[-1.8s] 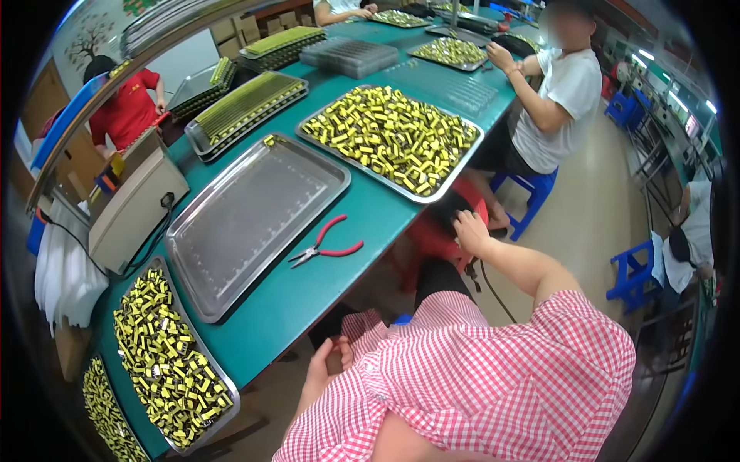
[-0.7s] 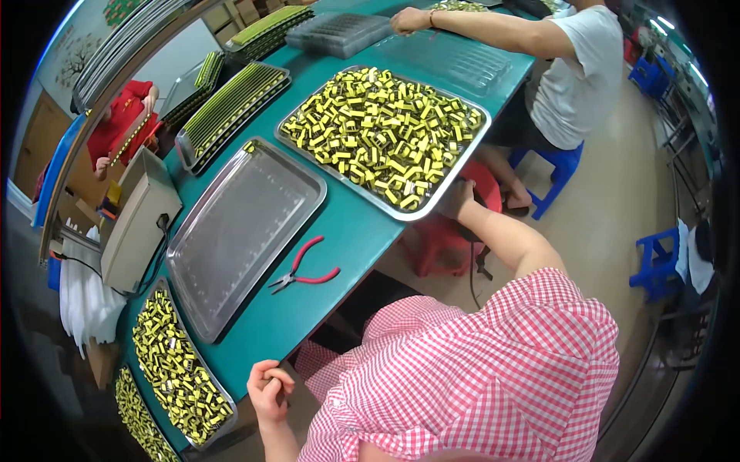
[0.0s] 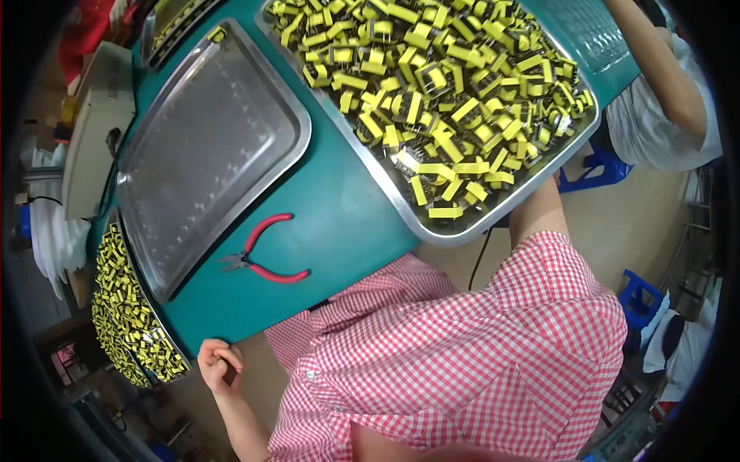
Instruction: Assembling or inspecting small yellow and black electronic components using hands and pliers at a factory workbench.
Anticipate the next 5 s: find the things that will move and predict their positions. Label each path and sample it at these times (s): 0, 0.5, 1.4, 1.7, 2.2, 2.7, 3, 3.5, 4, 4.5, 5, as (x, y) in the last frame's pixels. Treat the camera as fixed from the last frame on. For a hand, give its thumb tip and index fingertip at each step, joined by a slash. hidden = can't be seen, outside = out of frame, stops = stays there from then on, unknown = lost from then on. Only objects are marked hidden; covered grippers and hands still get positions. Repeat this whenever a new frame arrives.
red-handled pliers: (257, 255) (257, 255) (257, 255) (257, 255) (257, 255) (257, 255) (258, 258) (254, 250) (267, 215) (271, 219) (267, 223)
brown square plate: (229, 373) (237, 376) (241, 376) (226, 363) (198, 335) (188, 324) (195, 319) (187, 339) (174, 339) hidden hidden
left hand: (223, 362)/(225, 345) (235, 365)/(236, 344) (238, 358)/(241, 341) (241, 358)/(241, 339) (161, 311)/(177, 297) (160, 304)/(171, 291) (175, 298)/(183, 289) (186, 327)/(185, 321) (174, 326)/(177, 323) outside (212, 461)/(211, 455)
right hand: (436, 183)/(431, 172) (465, 210)/(465, 197) (506, 182)/(506, 168) (504, 165)/(500, 150) (463, 301)/(457, 286) (280, 266)/(257, 232) (287, 256)/(259, 232) (276, 254)/(262, 222) (276, 218)/(276, 198) (279, 224)/(277, 202) (282, 226)/(278, 209)

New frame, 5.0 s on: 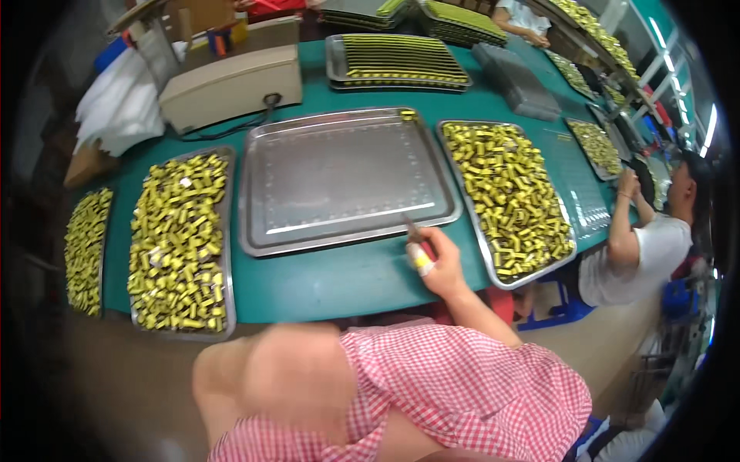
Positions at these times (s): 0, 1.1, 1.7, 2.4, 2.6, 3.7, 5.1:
red-handled pliers: (417, 239) (418, 242) (440, 224) (480, 197) (471, 179) (400, 188) (386, 210)
brown square plate: hidden (217, 360) (226, 359) (330, 213) (324, 212) (347, 235) (318, 207)
small yellow and black component: hidden hidden hidden hidden hidden (372, 216) (340, 196)
left hand: (334, 403)/(335, 394) (196, 333)/(208, 336) (213, 338)/(229, 345) (328, 177)/(343, 185) (324, 177)/(339, 184) (363, 215)/(370, 217) (346, 209)/(340, 188)
right hand: (412, 247)/(416, 236) (413, 249)/(418, 236) (421, 233)/(427, 225) (473, 206)/(481, 191) (478, 192)/(478, 176) (384, 214)/(382, 193) (388, 222)/(398, 201)

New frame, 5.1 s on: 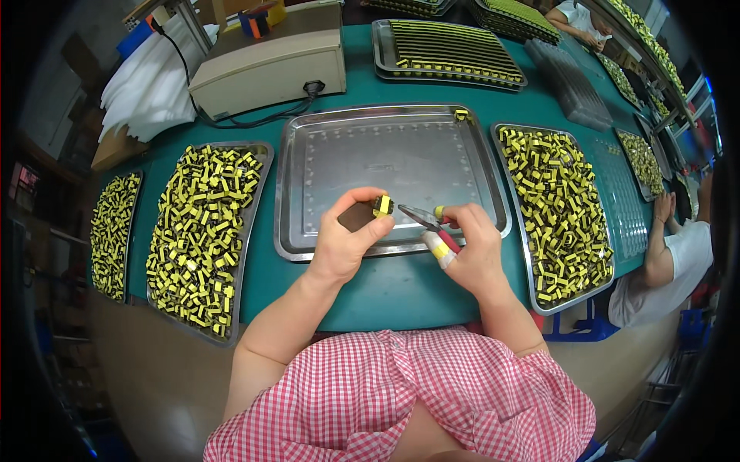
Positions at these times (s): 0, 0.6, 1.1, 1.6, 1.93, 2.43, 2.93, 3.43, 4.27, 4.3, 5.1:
red-handled pliers: (431, 225) (431, 226) (433, 229) (439, 229) (437, 225) (427, 227) (441, 211) (437, 214) (461, 219) (461, 228) (415, 271)
brown square plate: (357, 216) (359, 218) (359, 219) (363, 221) (363, 219) (369, 227) (372, 224) (375, 225) (383, 238) (383, 238) (387, 244)
small yellow and black component: (383, 206) (386, 207) (387, 209) (392, 212) (390, 207) (389, 205) (395, 210) (398, 213) (424, 229) (425, 228) (407, 248)
left hand: (388, 221)/(383, 195) (395, 225)/(388, 197) (397, 227)/(388, 198) (398, 229)/(392, 202) (398, 228)/(393, 202) (384, 211)/(396, 194) (390, 217)/(397, 196) (395, 224)/(401, 199) (386, 213)/(406, 201) (374, 202)/(404, 200) (355, 215)/(416, 208)
right hand: (432, 236)/(446, 215) (433, 236)/(446, 216) (433, 238)/(448, 219) (439, 236)/(455, 216) (438, 231)/(454, 211) (427, 239)/(441, 222) (429, 235)/(425, 228) (429, 233)/(426, 225) (427, 245)/(431, 219) (425, 249)/(435, 216) (423, 261)/(418, 242)

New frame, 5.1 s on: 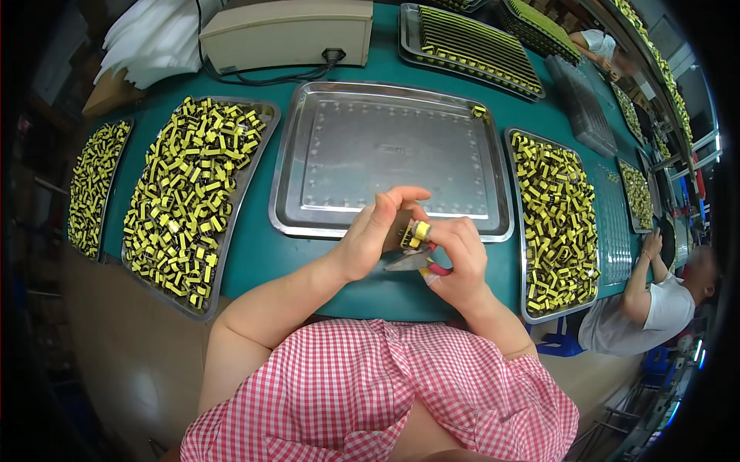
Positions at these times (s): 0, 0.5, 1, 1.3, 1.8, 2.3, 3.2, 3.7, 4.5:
red-handled pliers: (419, 262) (408, 265) (408, 262) (402, 263) (396, 262) (409, 247) (480, 196) (476, 194) (449, 220)
brown square plate: (397, 230) (396, 236) (396, 235) (396, 238) (395, 238) (394, 223) (448, 224) (446, 222) (414, 224)
small yellow and black component: (413, 237) (407, 238) (406, 237) (405, 237) (402, 237) (406, 228) hidden hidden (425, 222)
left hand: (373, 194)/(428, 196) (386, 200)/(435, 206) (381, 190)/(436, 202) (385, 193)/(434, 203) (396, 200)/(429, 206) (382, 183)/(430, 195) (426, 249)/(433, 188) (427, 250)/(429, 182) (408, 211)/(426, 200)
right hand: (425, 252)/(428, 233) (421, 256)/(421, 235) (420, 254)/(422, 234) (418, 256)/(419, 234) (412, 257)/(414, 234) (414, 246)/(418, 219) (469, 219)/(439, 206) (471, 221)/(441, 209) (424, 239)/(429, 214)

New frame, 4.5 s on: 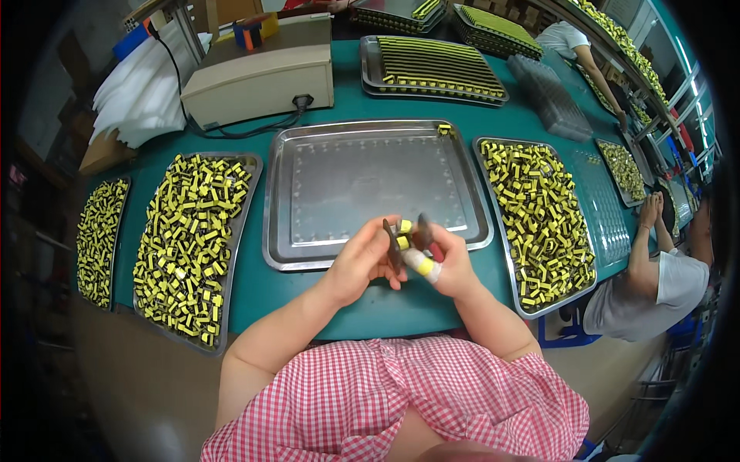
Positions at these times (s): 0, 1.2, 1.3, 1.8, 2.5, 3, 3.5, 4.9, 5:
red-handled pliers: (425, 236) (427, 209) (420, 211) (436, 198) (444, 195) (467, 193) (408, 238) (452, 215) (468, 212)
brown square plate: (392, 245) (374, 239) (370, 242) (348, 178) (385, 164) (402, 158) hidden (470, 144) (453, 147)
small yellow and black component: (402, 241) (407, 228) (400, 231) (371, 175) (398, 168) (411, 164) (426, 125) (436, 130) (436, 130)
left hand: (383, 234)/(402, 221) (393, 244)/(395, 216) (396, 247)/(396, 224) (375, 185)/(372, 166) (378, 170)/(381, 164) (404, 169)/(408, 159) (417, 130)/(418, 118) (484, 155)/(479, 144) (476, 158)/(471, 154)
right hand: (405, 257)/(406, 234) (434, 217)/(400, 221) (421, 223)/(393, 224) (422, 216)/(413, 207) (427, 217)/(423, 201) (448, 210)/(441, 198) (410, 250)/(423, 221) (439, 218)/(460, 200) (452, 212)/(470, 198)

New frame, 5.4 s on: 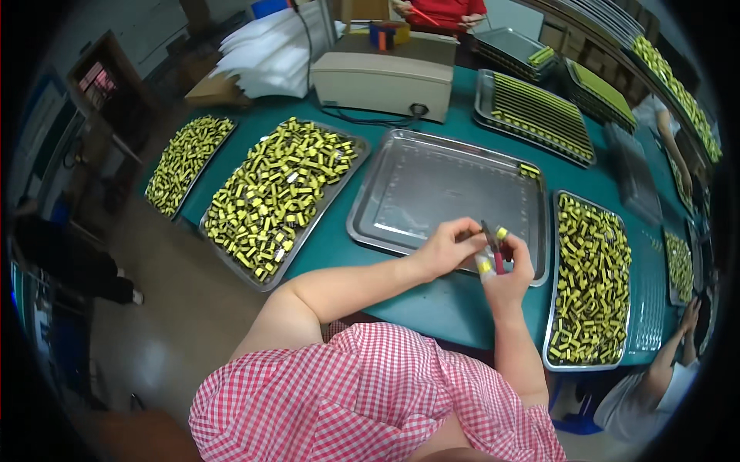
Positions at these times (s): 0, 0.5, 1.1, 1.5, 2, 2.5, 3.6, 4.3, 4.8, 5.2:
brown square plate: (464, 236) (456, 240) (446, 245) (447, 244) (435, 225) (429, 223) stops
small yellow and black component: (529, 214) (485, 239) (475, 242) (470, 246) (457, 227) stops
left hand: (484, 237)/(486, 238) (474, 257)/(470, 246) (467, 252)/(475, 233) (463, 256)/(473, 237) (456, 238)/(461, 218) (457, 241)/(457, 214) stops
right hand: (482, 255)/(502, 236) (487, 246)/(491, 239) (493, 246)/(474, 245) (489, 250)/(468, 252) (489, 254)/(492, 246) (475, 262)/(493, 249) unknown

